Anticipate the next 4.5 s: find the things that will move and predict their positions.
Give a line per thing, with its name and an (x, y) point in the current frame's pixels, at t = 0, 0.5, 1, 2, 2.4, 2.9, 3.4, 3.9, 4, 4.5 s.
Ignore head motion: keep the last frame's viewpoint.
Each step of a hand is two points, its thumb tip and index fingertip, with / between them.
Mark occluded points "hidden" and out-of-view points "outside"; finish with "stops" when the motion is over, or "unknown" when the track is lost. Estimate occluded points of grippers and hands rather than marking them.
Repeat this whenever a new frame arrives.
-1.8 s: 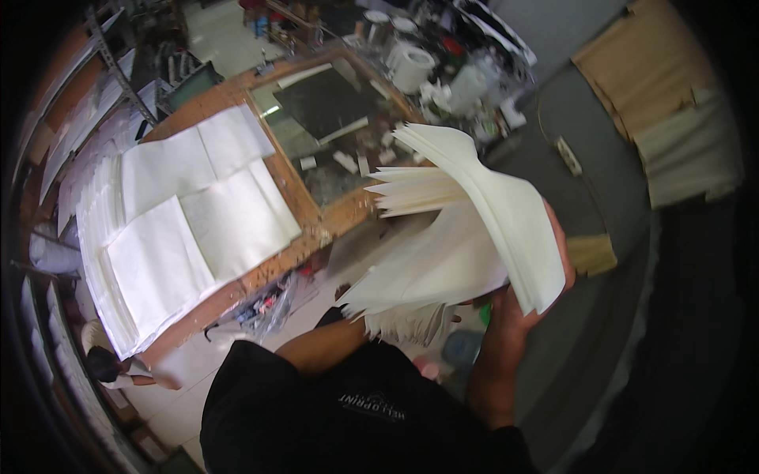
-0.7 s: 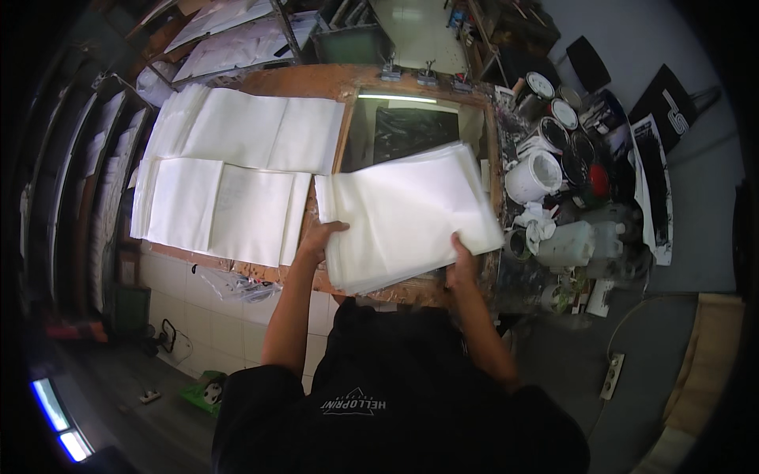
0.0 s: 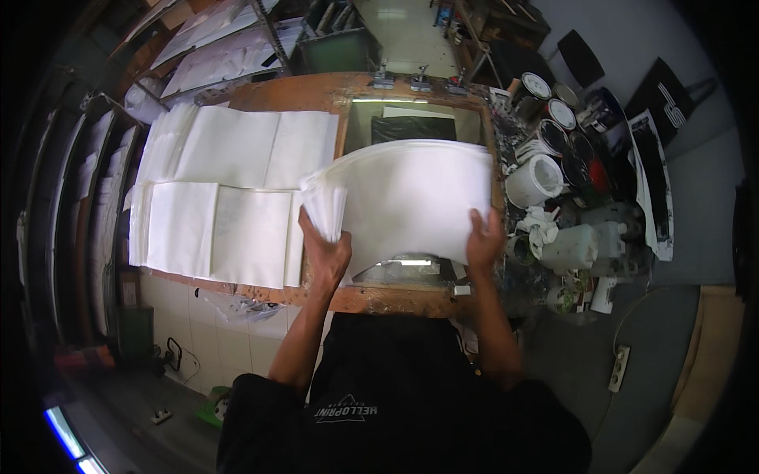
stack of white fabric bags: (403, 199) (399, 197) (410, 181) (390, 44) (396, 58) (404, 41) (416, 59) (441, 110) (455, 113) (470, 39)
left hand: (346, 231)/(304, 203) (344, 215)/(293, 185) (369, 259)/(341, 222) (479, 188)/(424, 141) (424, 168)/(342, 136) (457, 176)/(402, 134) (437, 172)/(408, 123) (417, 161)/(411, 150) (426, 173)/(400, 138) (424, 204)/(372, 159)
right hand: (472, 212)/(479, 205) (478, 211)/(488, 205) (475, 138)/(476, 114) outside outside outside outside outside outside unknown

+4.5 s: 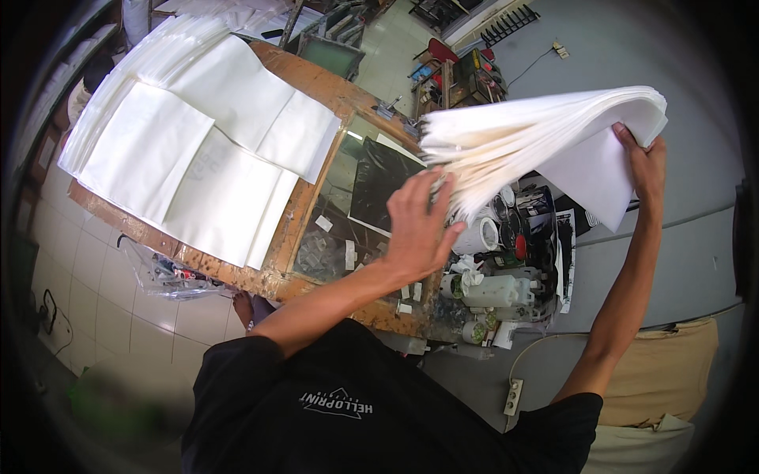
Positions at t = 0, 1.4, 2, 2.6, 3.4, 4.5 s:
stack of white fabric bags: (540, 145) (540, 141) (539, 137) (525, 191) (433, 220) (369, 200)
left hand: (455, 223)/(442, 178) (491, 260)/(478, 212) (473, 244)/(484, 179) (446, 184)/(432, 187) (365, 208)/(360, 205) (356, 234)/(341, 202)
right hand: (617, 123)/(620, 125) (612, 107)/(619, 116) (623, 112)/(631, 116) (598, 176)/(618, 168) (487, 209)/(488, 202) (365, 236)/(383, 225)

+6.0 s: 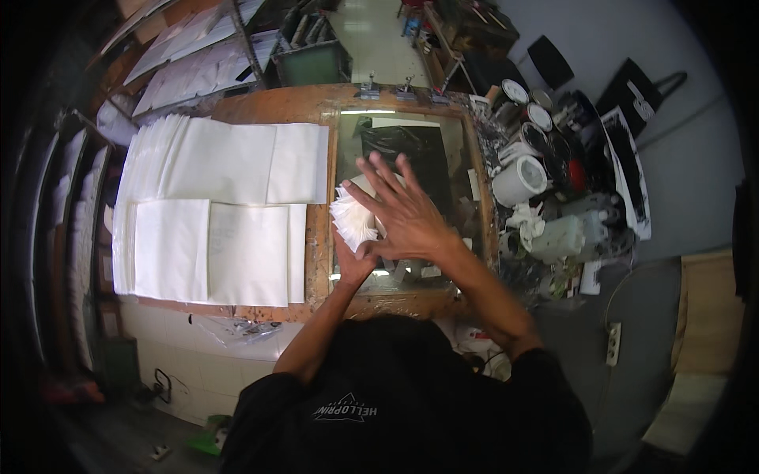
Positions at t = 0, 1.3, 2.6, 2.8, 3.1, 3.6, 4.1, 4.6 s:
stack of white fabric bags: (362, 211) (375, 230) (391, 186) (400, 217) (394, 207) (389, 222) (399, 198) (395, 192)
left hand: (377, 240)/(345, 214) (349, 244)/(333, 234) (350, 225)/(312, 208) (356, 248)/(320, 223) (344, 232)/(314, 213) (347, 243)/(308, 213) (355, 229)/(310, 207) (350, 228)/(318, 206)
right hand: (359, 250)/(355, 164) (376, 235)/(387, 222) (460, 203)/(465, 199) (459, 222)/(468, 216) (456, 209)/(462, 204) (448, 208)/(454, 203) (457, 205)/(463, 199) (460, 209)/(463, 199)

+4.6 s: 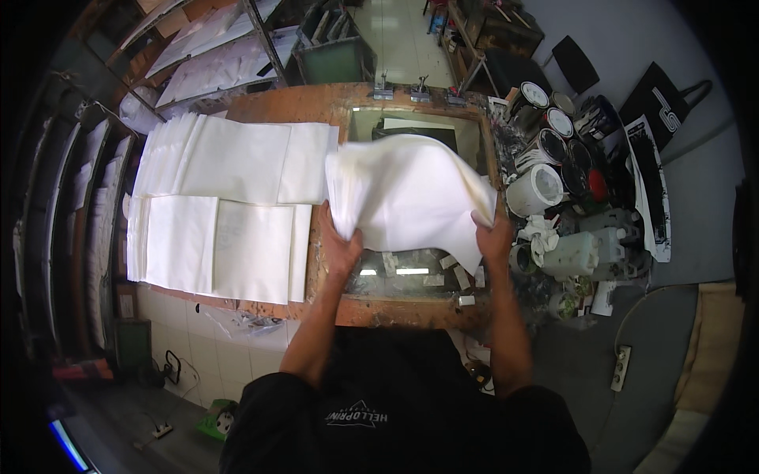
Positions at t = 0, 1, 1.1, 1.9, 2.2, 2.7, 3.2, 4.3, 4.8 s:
stack of white fabric bags: (409, 196) (416, 197) (416, 194) (409, 220) stops
left hand: (360, 228)/(330, 203) (369, 235)/(342, 206) (366, 232)/(336, 205) (353, 235)/(325, 211) (404, 228)/(384, 200) (389, 208)/(380, 186) (419, 205)/(410, 178) (365, 229)/(325, 204) (375, 226)/(340, 203)
right hand: (476, 219)/(481, 209) (475, 218)/(480, 213) (476, 217)/(481, 214) (456, 239)/(459, 235) (455, 240)/(458, 236) (450, 242)/(452, 240) (454, 242)/(457, 242) (454, 237)/(460, 234) (459, 221)/(464, 217)

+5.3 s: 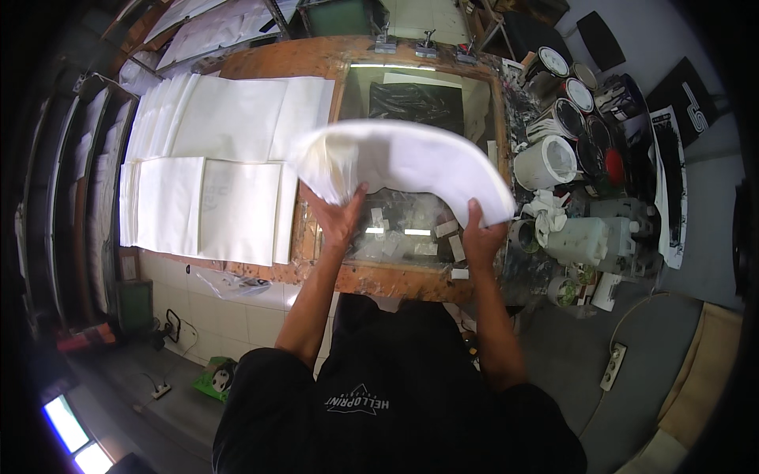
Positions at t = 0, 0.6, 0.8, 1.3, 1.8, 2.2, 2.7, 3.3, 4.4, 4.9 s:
stack of white fabric bags: (403, 162) (382, 205) (309, 272) (224, 354) (174, 324) (129, 271) (112, 220) (104, 193) (103, 202) hidden
left hand: (362, 185)/(308, 168) (323, 237)/(285, 221) (269, 306)/(246, 299) (228, 380)/(226, 386) (178, 348)/(178, 358) (130, 295)/(132, 302) (108, 238)/(110, 242) (99, 213)/(99, 219) (99, 221)/(96, 227) (91, 255)/(91, 259)
right hand: (468, 200)/(477, 193) (459, 203)/(460, 190) (375, 261)/(378, 247) (233, 327)/(233, 317) (175, 298)/(178, 289) (130, 250)/(134, 244) (115, 206)/(119, 202) (102, 178)/(109, 167) (100, 181)/(99, 176) (144, 248)/(146, 246)

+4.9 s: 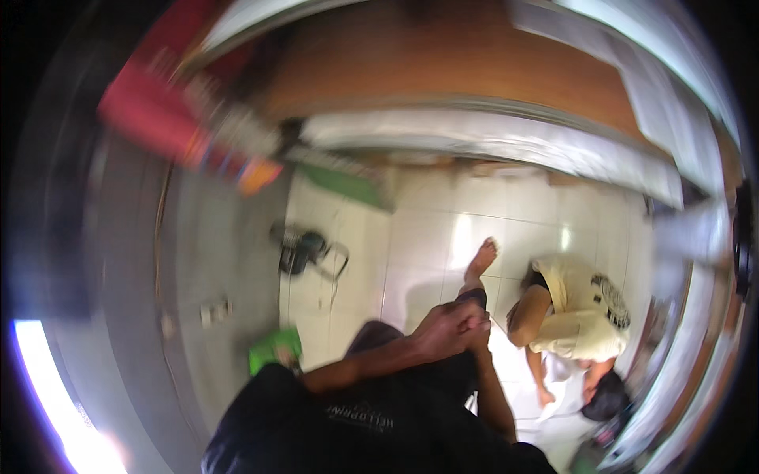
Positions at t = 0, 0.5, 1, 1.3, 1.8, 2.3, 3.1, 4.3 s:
left hand: (482, 327)/(469, 325) outside outside outside outside outside outside outside
right hand: (462, 321)/(464, 320) (409, 356)/(413, 348) outside outside outside outside outside (374, 466)/(376, 468)

